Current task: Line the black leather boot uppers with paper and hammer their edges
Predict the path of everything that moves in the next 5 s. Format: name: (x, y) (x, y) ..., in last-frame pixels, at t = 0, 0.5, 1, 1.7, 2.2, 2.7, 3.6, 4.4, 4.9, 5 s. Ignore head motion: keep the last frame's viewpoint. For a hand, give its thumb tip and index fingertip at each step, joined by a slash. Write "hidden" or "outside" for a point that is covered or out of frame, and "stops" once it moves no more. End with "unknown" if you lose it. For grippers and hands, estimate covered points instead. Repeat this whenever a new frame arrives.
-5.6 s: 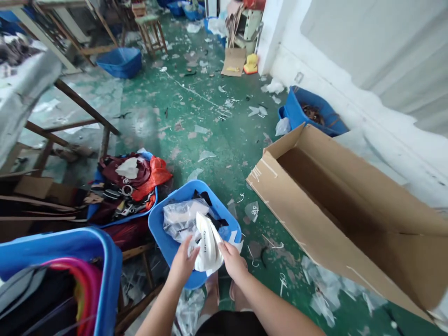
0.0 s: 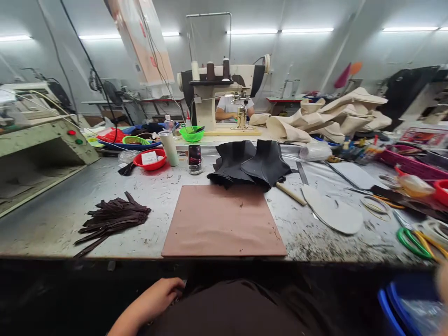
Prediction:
stack of white U-shaped paper linings: (335, 212) (335, 212) (335, 212) (335, 212) (328, 199) (309, 214) stops
stack of black leather boot uppers: (249, 164) (253, 165) (250, 160) (259, 150) stops

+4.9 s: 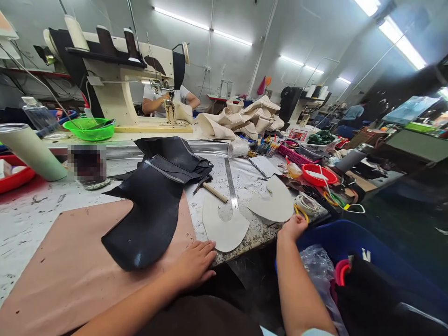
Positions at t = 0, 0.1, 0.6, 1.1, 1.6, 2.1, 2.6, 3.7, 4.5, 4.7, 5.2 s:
white U-shaped paper lining: hidden hidden hidden hidden hidden hidden hidden hidden (232, 232) (233, 224) (189, 188)
left hand: (211, 275)/(216, 259) (210, 274)/(216, 258) (210, 265)/(216, 255) (211, 268)/(217, 258) (211, 277)/(215, 264) (219, 294)/(219, 256) (220, 289)/(219, 253) (227, 256)/(226, 239) (224, 231)/(222, 233) (222, 229)/(221, 230) (166, 188)/(166, 190)
right hand: (296, 209)/(293, 206) (277, 214)/(277, 211) (220, 253)/(223, 241) (222, 251)/(224, 243) (222, 255)/(222, 253) (221, 249)/(225, 251) (222, 249)/(225, 249) (289, 193)/(290, 199) (238, 251)/(239, 258) (231, 244)/(225, 240) (219, 245)/(217, 235)

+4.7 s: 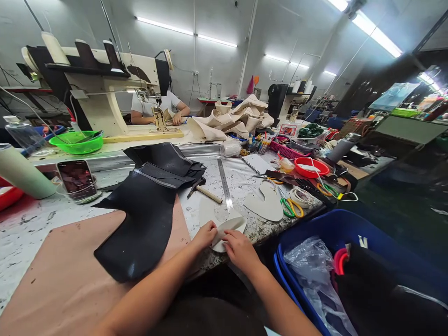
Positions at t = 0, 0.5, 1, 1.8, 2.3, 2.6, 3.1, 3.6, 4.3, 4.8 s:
white U-shaped paper lining: (228, 225) (176, 194) (178, 260) (127, 287) (143, 261) (148, 263) (143, 266) (144, 267) (143, 261) (143, 255)
left hand: (217, 231)/(216, 232) (152, 196)/(154, 198) (99, 329)/(130, 279) (91, 293)/(100, 271) (120, 271)/(121, 252) (126, 275)/(131, 258) (119, 277)/(123, 265) (121, 275)/(127, 264) (157, 305)/(161, 262) (160, 267)/(163, 244)
right hand: (227, 245)/(221, 242) (215, 247)/(214, 237) (168, 268)/(169, 264) (136, 278)/(146, 251) (147, 257)/(148, 246) (156, 258)/(153, 247) (157, 257)/(159, 254) (156, 259)/(160, 256) (165, 225)/(162, 223) (167, 218)/(166, 217)

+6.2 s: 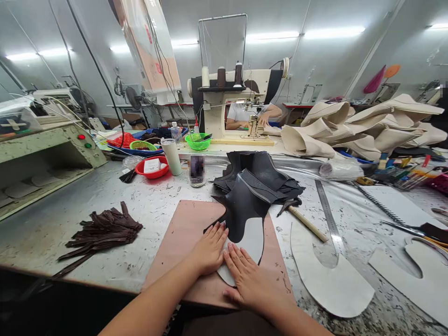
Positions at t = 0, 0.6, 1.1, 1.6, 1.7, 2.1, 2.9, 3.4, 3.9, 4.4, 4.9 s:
white U-shaped paper lining: (238, 254) (235, 257) (139, 239) (132, 228) (126, 232) stops
white U-shaped paper lining: hidden hidden hidden hidden hidden hidden (320, 256) (294, 270) (292, 270) (287, 274) (285, 271)
black leather boot upper: (242, 205) (241, 206) (155, 183) (142, 190) (141, 195) stops
left hand: (226, 250)/(229, 230) (236, 208)/(229, 194) (123, 183)/(116, 181) (129, 181)/(116, 178) (160, 182)/(142, 172) (331, 331)/(323, 277) (312, 269)/(305, 270) (291, 282)/(279, 280) (296, 293)/(280, 287) (290, 300)/(280, 295) (299, 294)/(280, 293)
right hand: (223, 293)/(223, 252) (230, 315)/(220, 275) (256, 274)/(250, 256) (317, 292)/(318, 287) (321, 294)/(319, 287) (328, 260)/(328, 265) (317, 288)/(303, 271) (293, 295)/(283, 278) (294, 298)/(283, 291) (291, 289)/(288, 293) (289, 287)/(288, 297)

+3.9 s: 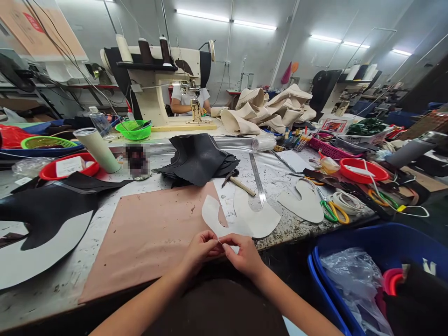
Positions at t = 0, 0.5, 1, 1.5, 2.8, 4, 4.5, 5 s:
white U-shaped paper lining: (223, 227) (221, 232) (218, 230) (215, 233) (219, 224) (199, 227) (244, 230) (254, 216)
black leather boot upper: (197, 159) (197, 159) (197, 159) (197, 159) (197, 159) (197, 159) (195, 161) (197, 215)
left hand: (224, 241)/(216, 243) (223, 249)/(217, 249) (223, 241)/(216, 248) (221, 245)/(215, 250) (208, 241)/(215, 233) (183, 224)/(209, 210) (183, 183)/(194, 178) (188, 266)/(196, 245)
right hand: (224, 246)/(217, 245) (223, 241)/(223, 245) (221, 240)/(223, 248) (220, 248)/(223, 253) (219, 243)/(217, 245) (242, 249)/(233, 244) (248, 224)/(251, 216) (253, 215)/(252, 208)

